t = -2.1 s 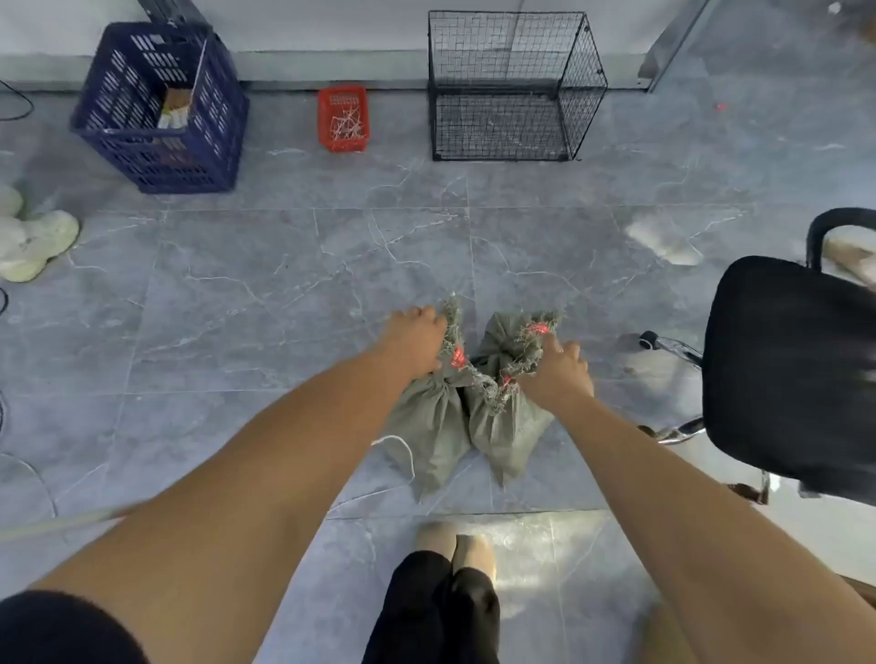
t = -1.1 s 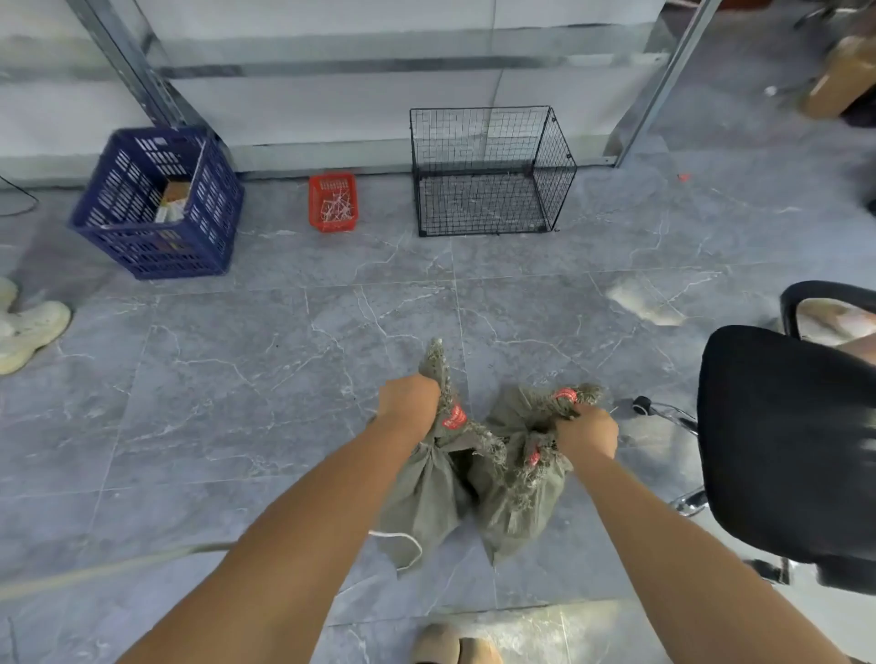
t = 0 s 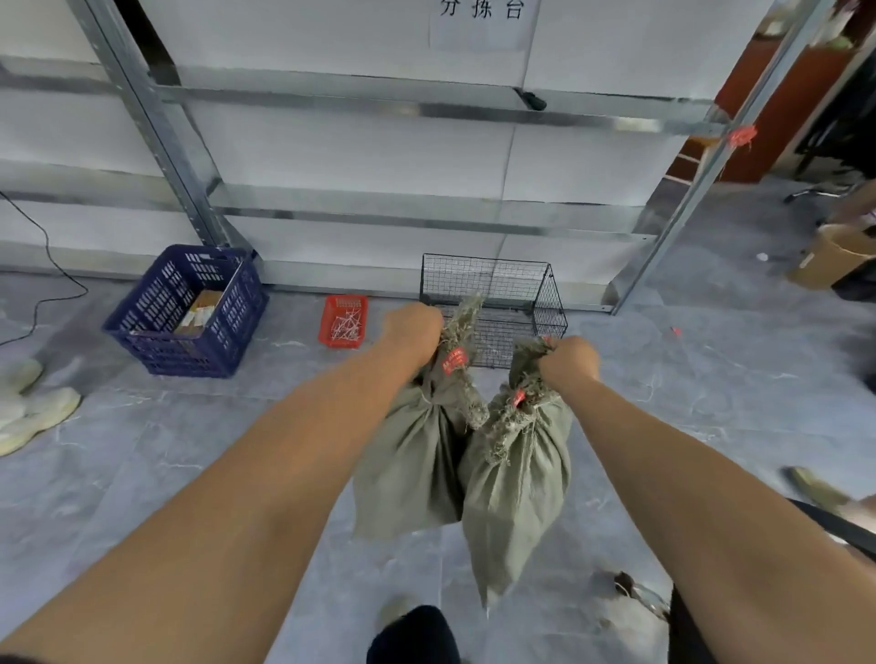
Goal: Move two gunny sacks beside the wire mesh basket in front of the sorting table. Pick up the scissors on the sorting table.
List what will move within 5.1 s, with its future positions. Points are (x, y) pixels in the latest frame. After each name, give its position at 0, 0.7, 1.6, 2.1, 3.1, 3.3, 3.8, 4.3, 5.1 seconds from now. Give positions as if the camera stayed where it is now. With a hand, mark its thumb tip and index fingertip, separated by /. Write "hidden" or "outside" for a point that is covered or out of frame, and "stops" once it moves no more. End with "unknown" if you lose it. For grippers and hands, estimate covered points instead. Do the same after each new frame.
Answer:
gray-green gunny sack: (415, 449) (434, 381) (446, 390) (442, 393) (440, 374) stops
gray-green gunny sack with frayed top: (517, 472) (515, 364) (506, 389) (496, 397) (498, 377) stops
left hand: (421, 328)/(427, 338) (456, 254)/(459, 265) (457, 288)/(462, 296) (462, 289)/(465, 286) (513, 143)/(504, 131) (526, 127)/(517, 114) (547, 112)/(533, 105) (530, 114)/(518, 102) (529, 115)/(517, 101)
right hand: (558, 366)/(547, 369) (544, 282)/(542, 277) (526, 303)/(523, 299) (505, 298)/(513, 297) (531, 144)/(556, 120) (540, 133)/(562, 106) (554, 115)/(564, 94) (532, 101)/(535, 93) (554, 108)/(556, 99)

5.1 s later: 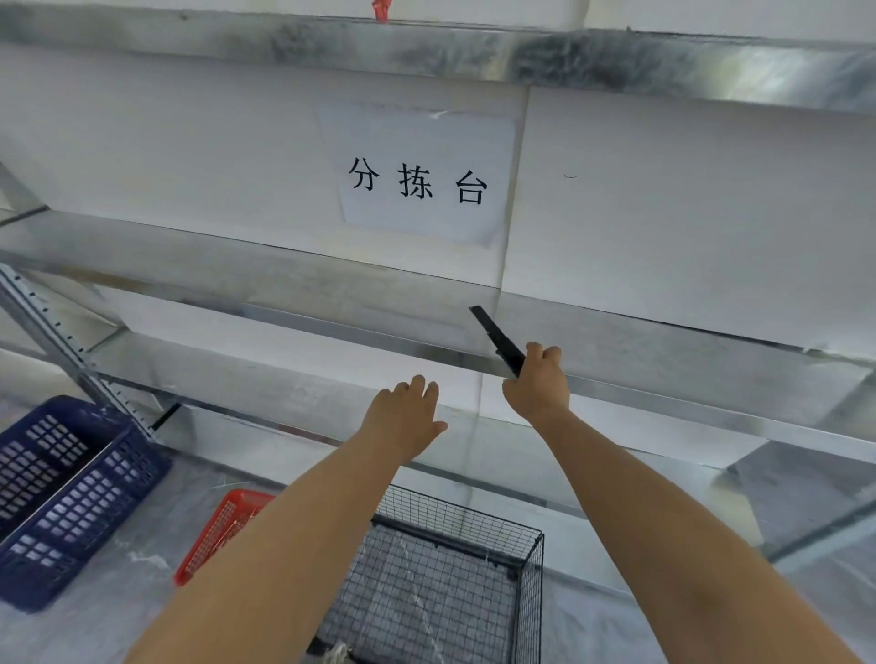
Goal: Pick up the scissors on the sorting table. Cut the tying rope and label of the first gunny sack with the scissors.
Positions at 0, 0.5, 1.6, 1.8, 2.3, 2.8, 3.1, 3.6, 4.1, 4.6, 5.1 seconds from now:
green-handled cutter with black blade: (506, 349) (456, 477) outside outside outside outside outside outside outside outside outside
left hand: (444, 411)/(432, 370) (354, 517)/(353, 450) outside outside outside outside outside outside outside outside outside
right hand: (518, 380)/(528, 356) (442, 493)/(476, 506) outside outside outside outside outside outside outside outside outside

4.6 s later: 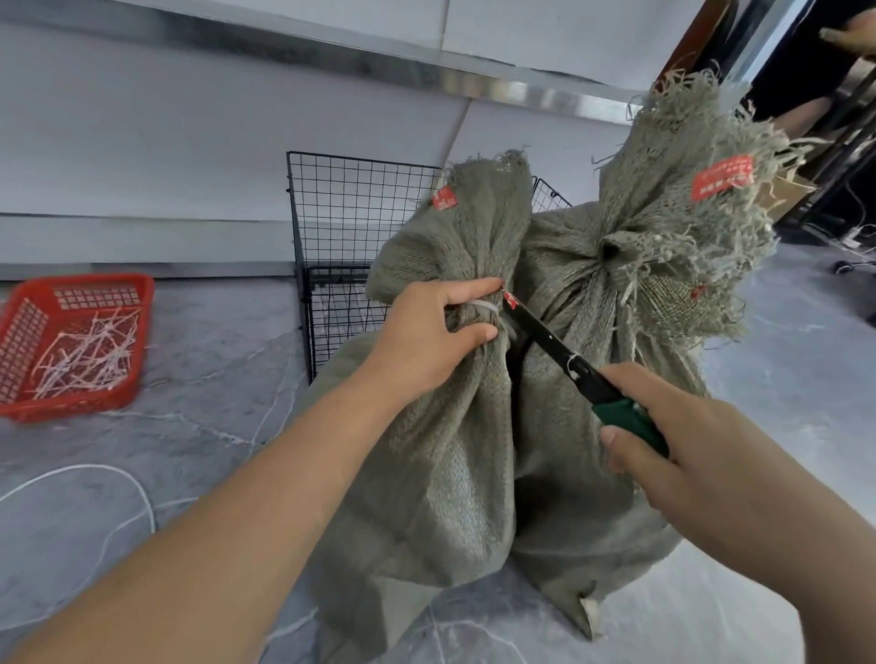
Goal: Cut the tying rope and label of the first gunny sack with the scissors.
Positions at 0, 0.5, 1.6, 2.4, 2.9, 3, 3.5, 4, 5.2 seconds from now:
gray-green gunny sack: (431, 445) (426, 448) (420, 454) (411, 472) (406, 500) (413, 490) (418, 470) (418, 468) (436, 409)
green-handled cutter with black blade: (610, 403) (610, 419) (602, 418) (538, 424) (853, 428) outside (544, 339) (522, 346) (95, 319)
white zip tie: (482, 305) (482, 305) (482, 305) (482, 305) (482, 305) (482, 305) (450, 320) (417, 305) outside
left hand: (494, 324)/(499, 270) (494, 334)/(494, 277) (494, 342)/(497, 265) (501, 329)/(494, 315) (451, 410)/(428, 418) (450, 384)/(436, 387) (452, 315)/(437, 308) (422, 304)/(432, 321) (15, 292)/(6, 274)
right hand: (591, 416)/(573, 395) (589, 427)/(583, 426) (578, 426)/(583, 438) (518, 426)/(509, 425) (771, 262)/(751, 291) outside (505, 352)/(514, 331) (494, 357)/(508, 341) (69, 334)/(83, 331)

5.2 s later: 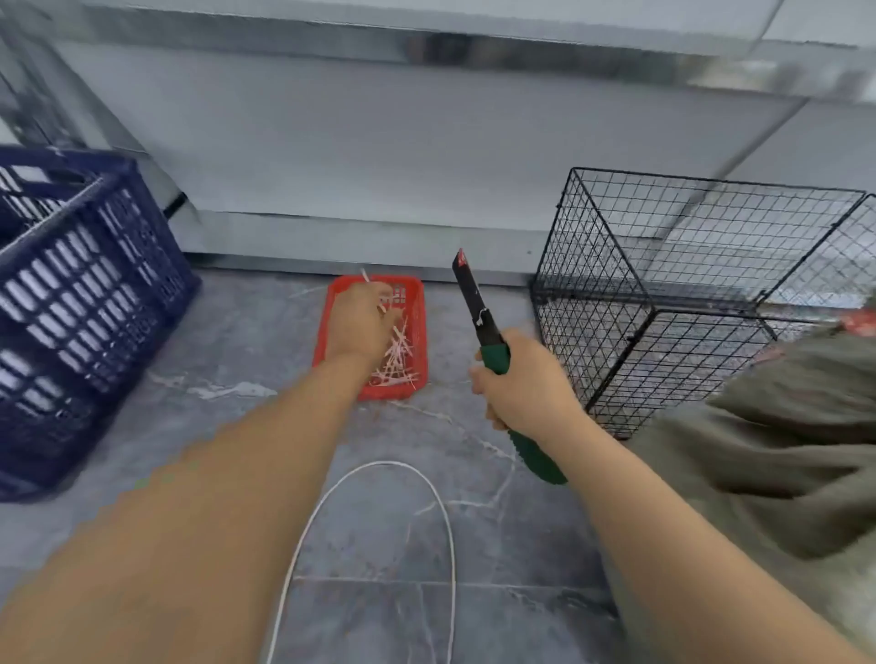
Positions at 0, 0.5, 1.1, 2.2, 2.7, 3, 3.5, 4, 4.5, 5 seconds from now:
gray-green gunny sack: (773, 486) (773, 486) (769, 587) (843, 580) (857, 578) (860, 606) (851, 618) (812, 603) (857, 613) (867, 622)
green-handled cutter with black blade: (494, 350) (554, 375) outside outside outside outside outside outside outside outside
white zip tie: (372, 290) (355, 366) hidden hidden hidden hidden hidden hidden hidden hidden
left hand: (397, 307)/(385, 288) (463, 372)/(442, 326) outside outside outside outside outside outside outside outside
right hand: (477, 364)/(479, 359) (535, 390)/(536, 377) outside outside outside outside outside outside outside outside

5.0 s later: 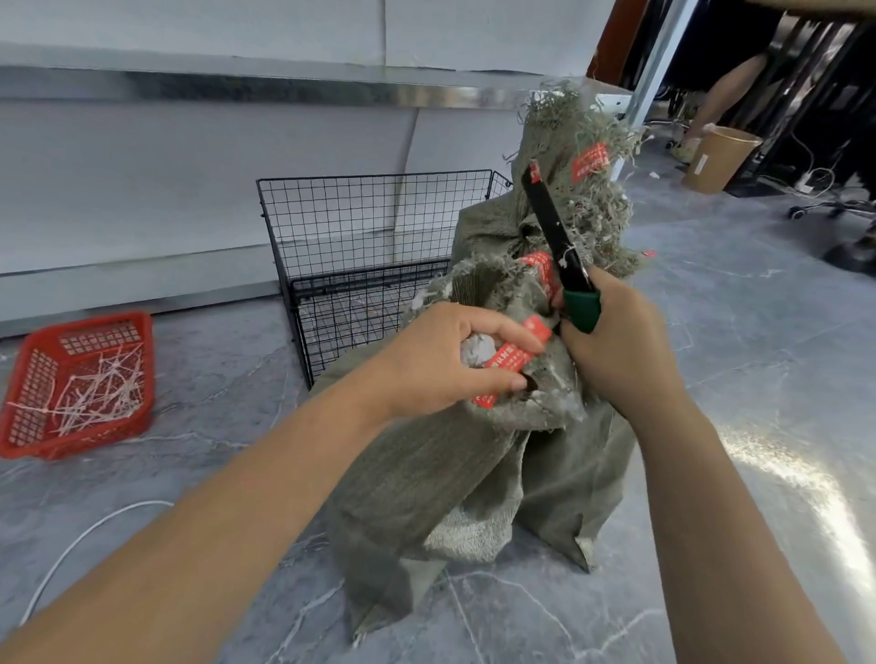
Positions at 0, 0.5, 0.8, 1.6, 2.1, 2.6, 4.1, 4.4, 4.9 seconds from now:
gray-green gunny sack: (438, 452) (432, 447) (427, 442) (427, 441) (428, 440) (421, 466) (441, 474) (447, 468) (451, 457)
green-handled cutter with black blade: (580, 294) (561, 326) (593, 348) (584, 348) (569, 339) (682, 260) (549, 300) (553, 289) (566, 282)
left hand: (530, 385)/(550, 353) (506, 356)/(510, 288) (484, 338)/(473, 253) (492, 342)/(498, 279) (480, 306)/(473, 314) (444, 351)/(443, 356) (499, 336)/(487, 293) (507, 336)/(505, 256) (527, 314)/(492, 317)
right hand: (560, 313)/(559, 298) (524, 341)/(537, 353) (565, 366)/(577, 380) (557, 369)/(563, 378) (541, 353)/(552, 369) (640, 227)/(631, 250) (520, 330)/(502, 300) (536, 298)/(537, 278) (543, 287)/(548, 263)

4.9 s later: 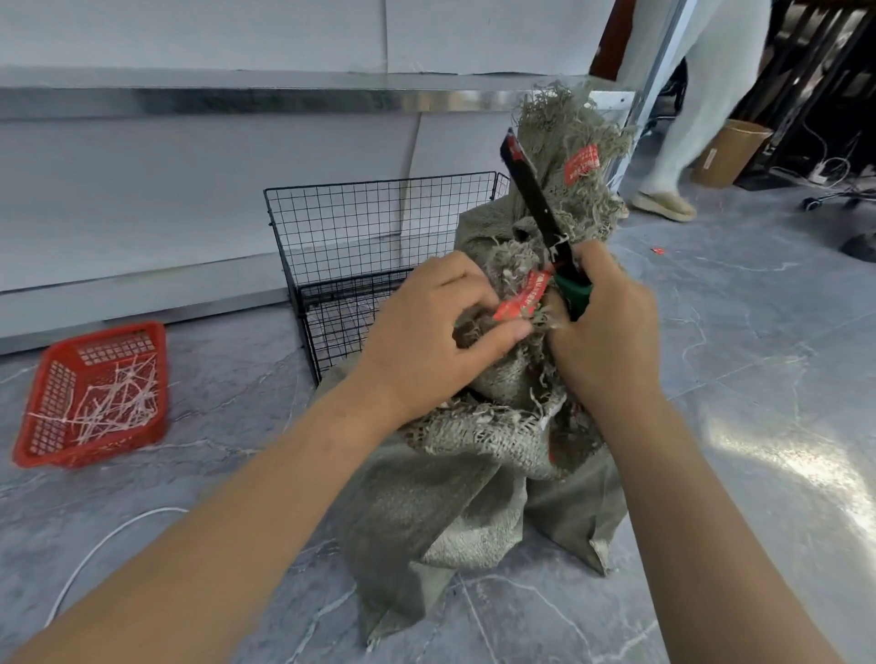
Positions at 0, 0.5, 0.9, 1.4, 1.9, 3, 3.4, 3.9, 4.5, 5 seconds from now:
gray-green gunny sack: (458, 459) (461, 458) (466, 459) (453, 448) (453, 448) (435, 444) (430, 457) (438, 462) (458, 440) (458, 440)
green-handled cutter with black blade: (571, 281) (594, 275) (634, 273) (660, 344) (602, 337) (520, 323) (659, 259) (613, 337) (757, 568) outside
left hand: (531, 314)/(497, 318) (524, 308)/(517, 319) (527, 332)/(543, 263) (498, 294)/(479, 222) (505, 314)/(489, 241) (467, 233)/(465, 243) (434, 307)/(424, 278) (500, 306)/(499, 250) (692, 614)/(689, 548) outside/(649, 580)
right hand: (547, 286)/(552, 262) (579, 295)/(575, 270) (559, 303)/(605, 279) (613, 359)/(629, 375) (566, 353)/(574, 362) (493, 293)/(480, 321) (627, 221)/(613, 249) (591, 299)/(557, 313) (704, 514)/(715, 526) (678, 607)/(715, 592)

